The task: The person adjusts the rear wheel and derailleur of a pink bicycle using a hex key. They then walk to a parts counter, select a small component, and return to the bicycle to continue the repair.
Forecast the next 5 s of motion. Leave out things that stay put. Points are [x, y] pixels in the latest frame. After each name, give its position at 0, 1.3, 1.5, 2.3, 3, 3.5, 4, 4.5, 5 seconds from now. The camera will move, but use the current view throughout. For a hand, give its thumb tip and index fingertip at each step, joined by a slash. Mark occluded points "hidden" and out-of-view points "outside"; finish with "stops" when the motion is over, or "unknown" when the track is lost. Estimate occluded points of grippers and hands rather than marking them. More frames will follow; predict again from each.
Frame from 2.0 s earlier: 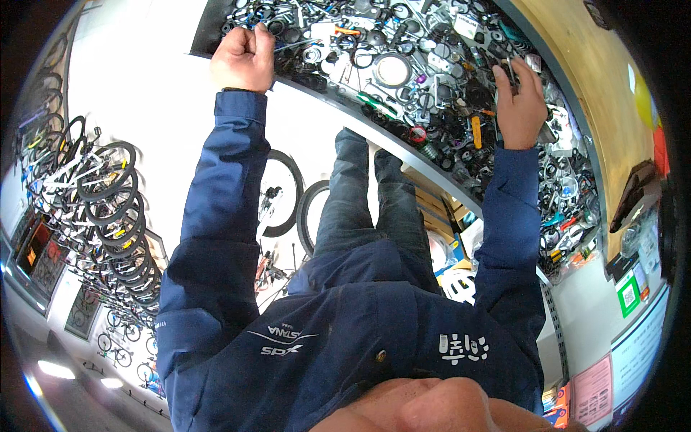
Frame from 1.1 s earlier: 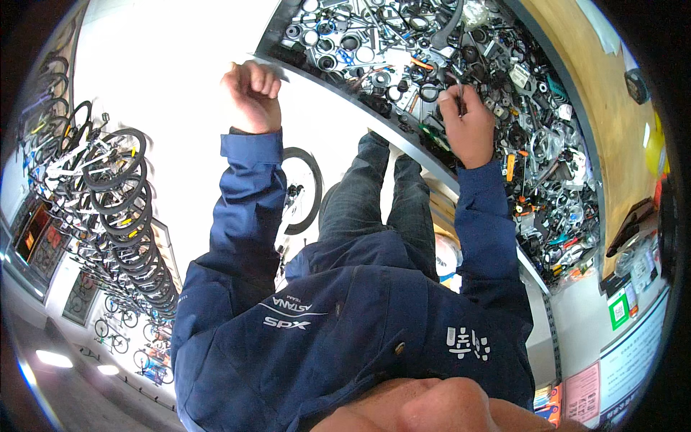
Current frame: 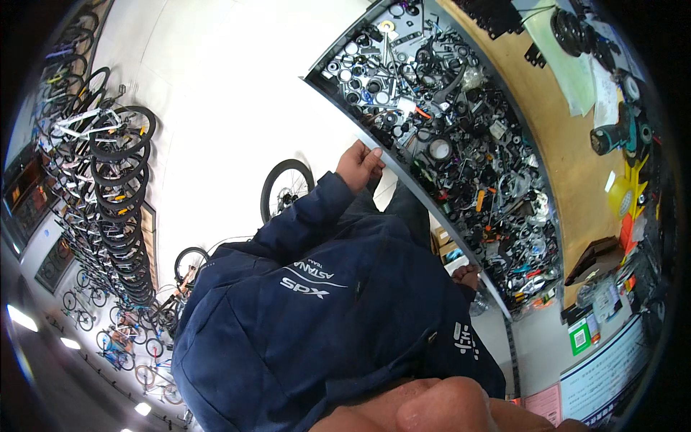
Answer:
silver hex key: hidden [303, 36] outside [69, 61] hidden hidden [45, 112] [50, 148] [52, 157]
small black handlebar end plug: hidden hidden hidden [71, 86] [52, 86] hidden [45, 128] [49, 156] [54, 177]
left hand: [378, 150]/[378, 154] [169, 82]/[173, 80] [131, 82]/[135, 81] [69, 82]/[71, 82] [52, 83]/[53, 83] unknown
right hand: [476, 262]/[470, 269] [290, 45]/[296, 42] [228, 3]/[239, 1] [68, 64]/[73, 58] unknown

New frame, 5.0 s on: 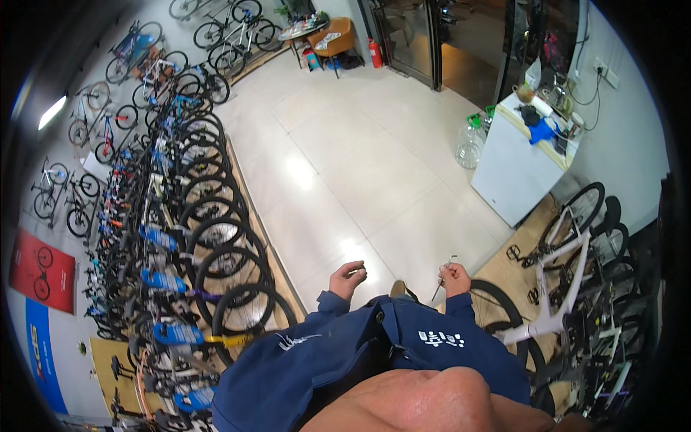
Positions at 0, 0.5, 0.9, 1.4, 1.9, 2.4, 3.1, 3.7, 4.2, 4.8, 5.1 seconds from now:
silver hex key: [444, 276] [428, 156] [447, 112] [468, 62] [491, 54] [512, 40] [516, 25] [533, 37] [546, 46] [554, 47] [554, 47]
small black handlebar end plug: [354, 271] [385, 141] [395, 86] [431, 53] [467, 36] [492, 30] [513, 24] [530, 36] [546, 46] [553, 46] [552, 45]
left hand: [362, 269]/[361, 261] [362, 150]/[361, 151] [400, 86]/[400, 85] [434, 54]/[433, 53] [469, 36]/[469, 37] [491, 28]/[493, 31] [512, 23]/[512, 24] [529, 36]/[529, 36] [536, 37]/[536, 39] [546, 34]/[546, 34] [552, 38]/[552, 39]
right hand: [443, 266]/[444, 265] [429, 150]/[424, 151] [447, 109]/[449, 108] [468, 61]/[467, 62] [492, 52]/[493, 54] [510, 38]/[509, 40] [514, 23]/[514, 25] [532, 36]/[532, 37] [546, 45]/[546, 46] [553, 46]/[554, 47] [552, 44]/[553, 46]

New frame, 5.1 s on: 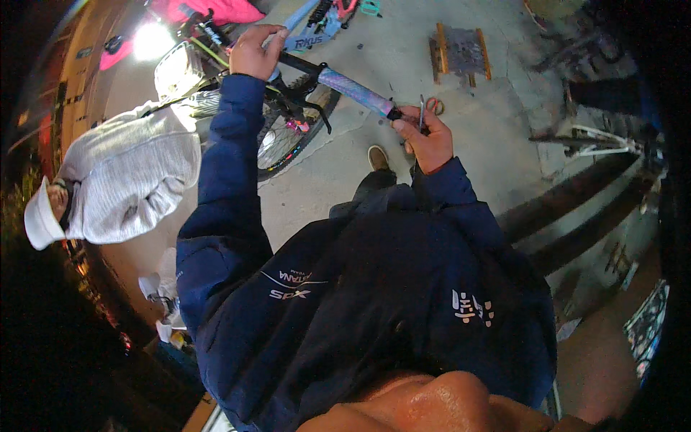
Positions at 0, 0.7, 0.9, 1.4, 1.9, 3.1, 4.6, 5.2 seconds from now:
silver hex key: [421, 119] [412, 129] [405, 112] [387, 105] [386, 99] [383, 106] [430, 158] hidden
small black handlebar end plug: [395, 113] [392, 116] [393, 117] [389, 117] [388, 107] [382, 132] stops
blue and pink mountain bike: [302, 35] [298, 34] [298, 33] [297, 35] [295, 37] [293, 40] [285, 47] [264, 46]
left hand: [284, 34]/[279, 31] [296, 37]/[281, 56] [295, 39]/[280, 57] [296, 40]/[280, 60] [290, 38]/[277, 60] [291, 50]/[275, 72] [260, 65]/[250, 79] [189, 83]/[186, 88]
right hand: [397, 125]/[400, 113] [394, 118]/[393, 113] [407, 90]/[388, 102] [410, 84]/[389, 97] [408, 77]/[387, 91] [398, 91]/[364, 109] [410, 153]/[417, 158] [438, 65]/[441, 66]

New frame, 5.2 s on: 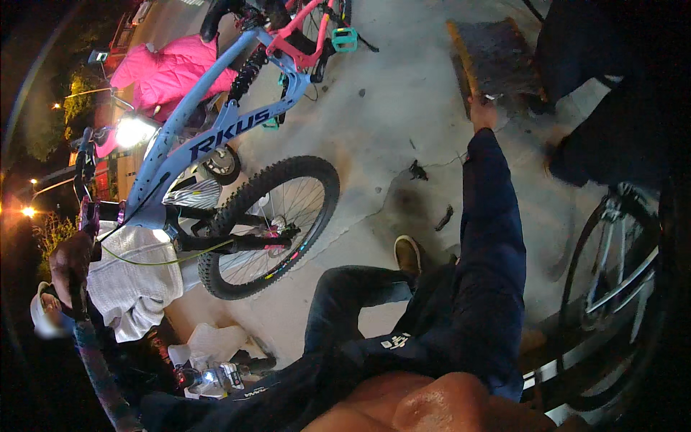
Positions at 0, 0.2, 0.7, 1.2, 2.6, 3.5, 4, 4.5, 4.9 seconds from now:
blue and pink mountain bike: [205, 135] [205, 131] [200, 135] [205, 137] [197, 145] [195, 145] [155, 150] [163, 166] [163, 166]
wooden folding stool with woven seat: [494, 60] [468, 68] [409, 92] stops
scissors with red and olive handles: [477, 170] [477, 170] [477, 171] [470, 228] hidden outside outside [543, 365] [550, 308]
left hand: [66, 261]/[83, 250] [66, 255]/[81, 243] [76, 239]/[87, 227] [90, 229]/[99, 209] [101, 199]/[119, 206] [102, 201]/[123, 204] [50, 238]/[65, 222] [311, 338]/[312, 329] [469, 356]/[468, 341]
right hand: [469, 95]/[476, 96] [434, 105]/[441, 105] [466, 193]/[481, 196] [447, 262]/[451, 254] outside outside/[254, 431] outside [521, 379]/[524, 382] [545, 336]/[552, 329]

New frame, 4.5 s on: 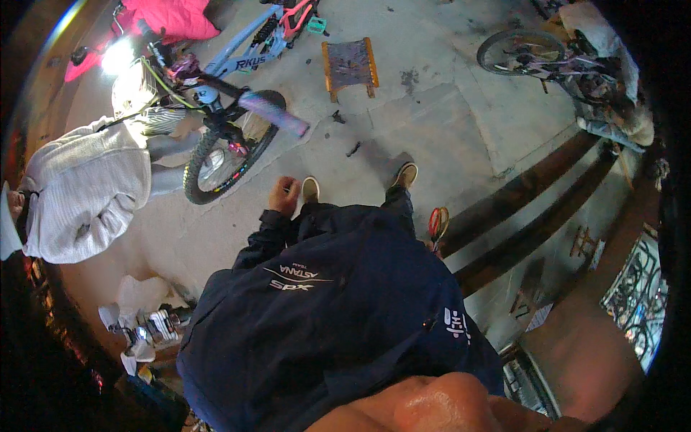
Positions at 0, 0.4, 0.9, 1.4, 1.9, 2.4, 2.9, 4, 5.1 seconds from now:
scissors with red and olive handles: [437, 231] [426, 175] [331, 161] [320, 151] [322, 149] [322, 160] [372, 134] [520, 104] [600, 160]
small black bicycle lever part: [338, 117] [338, 117] [338, 117] [338, 117] [340, 119] [361, 143] [483, 226] hidden [598, 243]
left hand: [296, 181]/[293, 180] [388, 190]/[383, 189] [332, 155]/[327, 154] [320, 146]/[317, 143] [323, 144]/[320, 142] [323, 155]/[321, 153] [381, 140]/[370, 124] [519, 111]/[517, 104] [600, 166]/[597, 159]
right hand: [424, 244]/[427, 253] [430, 192]/[434, 193] [378, 145]/[381, 149] [369, 130]/[372, 126] [346, 136]/[347, 129] [365, 156]/[369, 152] [470, 228]/[477, 233] [507, 220]/[499, 229] [589, 240]/[585, 246]

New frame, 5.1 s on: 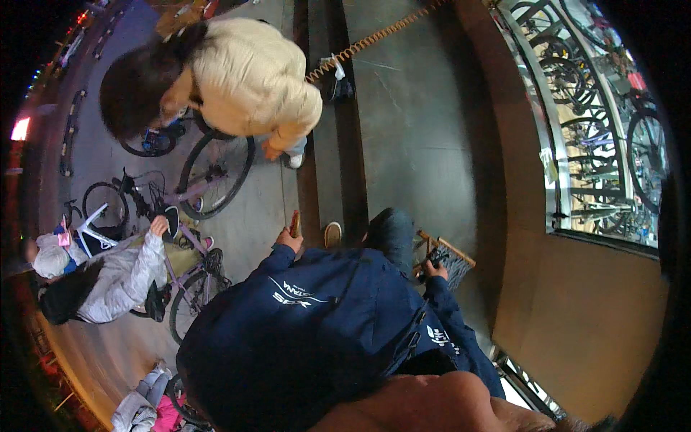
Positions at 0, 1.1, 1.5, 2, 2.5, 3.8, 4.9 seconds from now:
scissors with red and olive handles: [295, 225] [335, 82] [337, 45] [350, 35] [285, 8] outside outside
small black bicycle lever part: [436, 258] [467, 48] [439, 9] outside outside hidden hidden
left hand: [300, 236]/[291, 231] [350, 80]/[344, 88] [345, 42]/[341, 49] [360, 31]/[362, 38] [291, 4]/[293, 7] outside outside
right hand: [425, 262]/[434, 263] [461, 46]/[468, 52] [438, 9]/[443, 13] outside outside outside outside

